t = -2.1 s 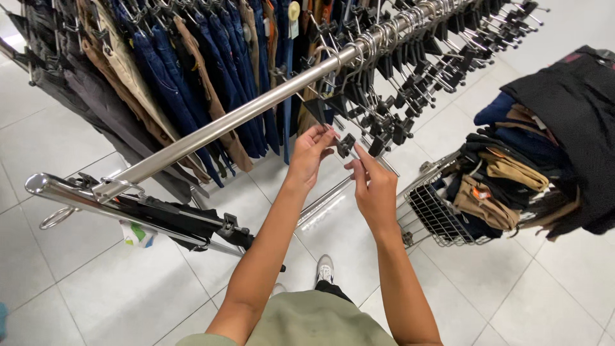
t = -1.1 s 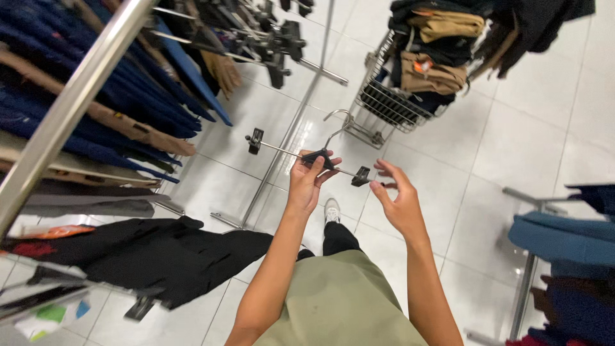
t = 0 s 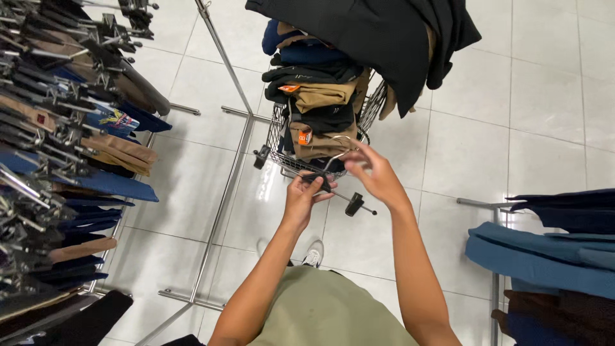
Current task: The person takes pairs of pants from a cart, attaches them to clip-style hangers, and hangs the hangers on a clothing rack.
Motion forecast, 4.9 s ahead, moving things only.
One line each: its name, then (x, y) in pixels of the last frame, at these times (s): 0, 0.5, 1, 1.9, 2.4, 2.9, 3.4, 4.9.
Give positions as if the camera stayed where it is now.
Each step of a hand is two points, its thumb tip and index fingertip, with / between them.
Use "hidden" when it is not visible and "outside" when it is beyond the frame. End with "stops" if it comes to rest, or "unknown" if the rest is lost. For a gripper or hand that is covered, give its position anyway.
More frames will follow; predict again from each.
metal hanger with black clips: (316, 180) (318, 131) (317, 98) (329, 83) (327, 114) (330, 101) (325, 89) (327, 88)
black pants with striped waistband lining: (375, 34) (375, 34) (375, 34) (375, 34) (375, 34) (375, 34) (375, 34) (366, 14)
left hand: (320, 176)/(317, 175) (322, 124)/(319, 122) (320, 94)/(318, 95) (326, 78)/(327, 82) (317, 107)/(326, 120) (320, 93)/(327, 111) (304, 72)/(309, 77) outside
right hand: (339, 168)/(342, 144) (341, 86)/(335, 88) (333, 35)/(329, 56) (340, 69)/(335, 61) (325, 103)/(329, 84) (327, 104)/(329, 80) (330, 70)/(335, 55) outside

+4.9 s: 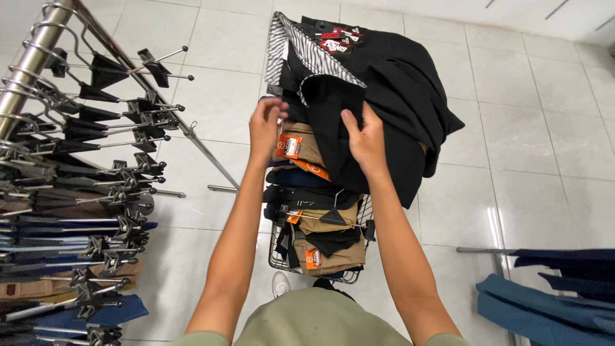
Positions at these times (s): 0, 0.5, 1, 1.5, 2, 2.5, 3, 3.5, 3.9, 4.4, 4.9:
metal hanger with black clips: (332, 217) (332, 217) (332, 217) (332, 217) (332, 217) (332, 217) (332, 217) (332, 217) (332, 217) (332, 217) (324, 193)
black pants with striped waistband lining: (356, 120) (375, 119) (384, 136) (408, 169) (522, 229) (608, 297) (479, 340) outside (332, 336) (325, 236) (321, 240)
left hand: (278, 109)/(284, 102) (304, 39)/(306, 19) (346, 64)/(354, 46) (431, 103)/(440, 79) (583, 168)/(585, 168) outside (489, 332)/(472, 333) outside (275, 306)/(261, 329) (279, 204)/(270, 221) (274, 206)/(264, 222)
right hand: (345, 109)/(345, 91) (424, 123)/(422, 110) (422, 129)/(434, 106) (472, 165)/(469, 169) outside outside outside outside (400, 327)/(402, 330) (390, 192)/(380, 197) (367, 238)/(360, 220)

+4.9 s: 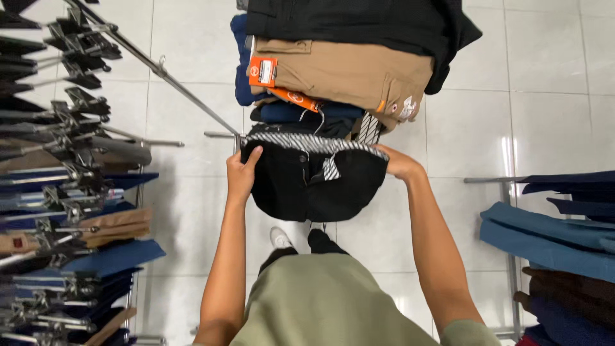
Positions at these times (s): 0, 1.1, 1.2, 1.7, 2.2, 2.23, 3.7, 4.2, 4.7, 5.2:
metal hanger with black clips: (313, 132) (335, 54) (334, 57) (332, 51) (334, 52) (334, 51) (337, 65) (332, 72) (332, 69) (338, 84)
black pants with striped waistband lining: (315, 183) (319, 156) (319, 157) (306, 159) (296, 153) (296, 153) (303, 153) (303, 155) (309, 142) (326, 162)
left hand: (259, 149)/(250, 168) (278, 97)/(272, 107) (277, 100)/(272, 106) (274, 100)/(268, 110) (272, 98)/(267, 97) (273, 98)/(267, 97) (263, 90)/(259, 104) (263, 86)/(262, 95) (264, 75)/(260, 76) (330, 120)/(336, 109)
right hand: (363, 177)/(356, 159) (378, 67)/(374, 62) (378, 66)/(378, 60) (273, 56)/(271, 38) (268, 59)/(270, 58) (267, 61)/(269, 57) (270, 80)/(269, 67) (264, 88)/(264, 75) (397, 109)/(404, 96) (389, 123)/(393, 122)

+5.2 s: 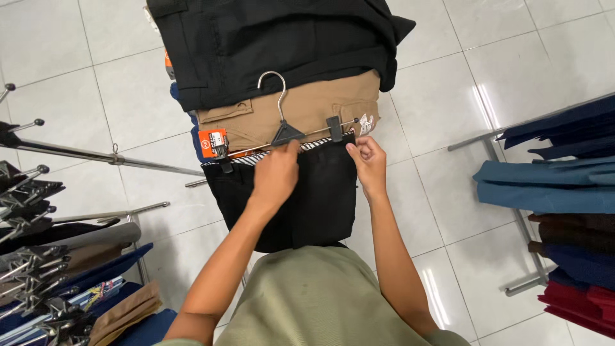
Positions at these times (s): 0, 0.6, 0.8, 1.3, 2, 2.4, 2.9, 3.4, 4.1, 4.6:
metal hanger with black clips: (286, 135) (288, 136) (288, 136) (284, 134) (282, 134) (282, 139) (287, 137) (290, 142) (294, 149) (294, 228)
black pants with striped waistband lining: (303, 200) (310, 201) (310, 200) (308, 200) (307, 201) (306, 201) (309, 201) (294, 204) (296, 216) (292, 274)
left hand: (293, 165)/(295, 152) (367, 105)/(339, 116) (369, 110)/(340, 120) (361, 108)/(338, 120) (353, 99)/(332, 117) (352, 107)/(334, 121) (361, 112)/(334, 118) (252, 150)/(233, 135) (236, 182)/(208, 152) (231, 259)/(199, 235)
right hand: (351, 144)/(354, 142) (353, 143)/(354, 140) (353, 143)/(353, 139) (352, 141)/(352, 137) (350, 140)/(349, 135) (350, 134)/(350, 132) (353, 132)/(352, 130) (335, 139)/(339, 122) (330, 157)/(323, 149) (322, 239)/(317, 232)

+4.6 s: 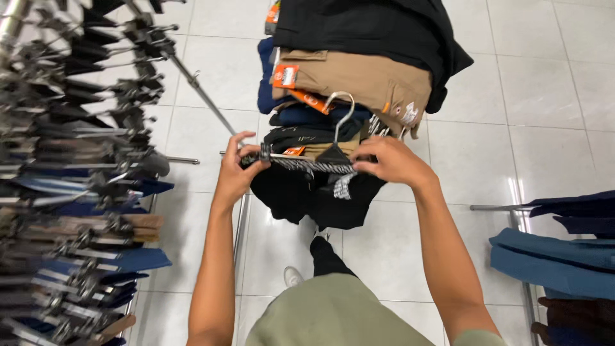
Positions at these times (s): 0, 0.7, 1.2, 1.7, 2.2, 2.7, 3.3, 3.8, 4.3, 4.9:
metal hanger with black clips: (332, 155) (275, 283) outside outside outside outside outside outside outside outside
black pants with striped waistband lining: (315, 195) (283, 299) outside outside outside outside outside outside outside outside
left hand: (269, 166)/(253, 136) (216, 293)/(191, 283) outside outside outside outside outside outside outside outside
right hand: (354, 168)/(351, 163) (289, 287)/(278, 279) outside outside outside outside outside outside outside outside

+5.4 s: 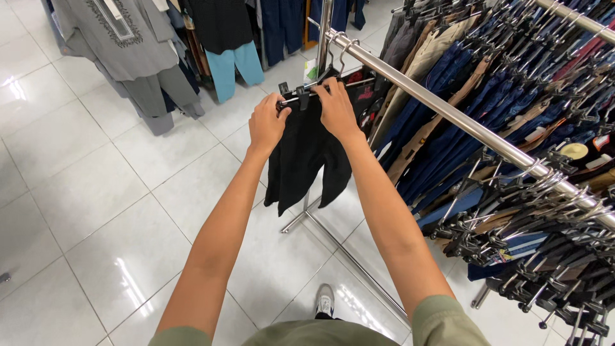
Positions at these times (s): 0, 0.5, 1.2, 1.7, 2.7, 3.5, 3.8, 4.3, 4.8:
metal hanger with black clips: (332, 83) (333, 89) hidden hidden hidden (335, 99) stops
black pants with striped waistband lining: (312, 149) (312, 146) (311, 138) (317, 152) (310, 178) (321, 153) stops
left hand: (289, 110)/(284, 106) (293, 121)/(280, 115) (286, 159)/(274, 152) (292, 169)/(285, 163) (287, 229)/(280, 224) outside (307, 288)/(307, 289) (422, 232)/(429, 205) (412, 210)/(426, 190)
right hand: (326, 104)/(314, 94) (342, 120)/(337, 111) (313, 186)/(322, 177) (317, 192)/(321, 188) (307, 234)/(313, 224) outside (353, 328)/(349, 325) (441, 245)/(446, 234) (437, 200)/(448, 189)

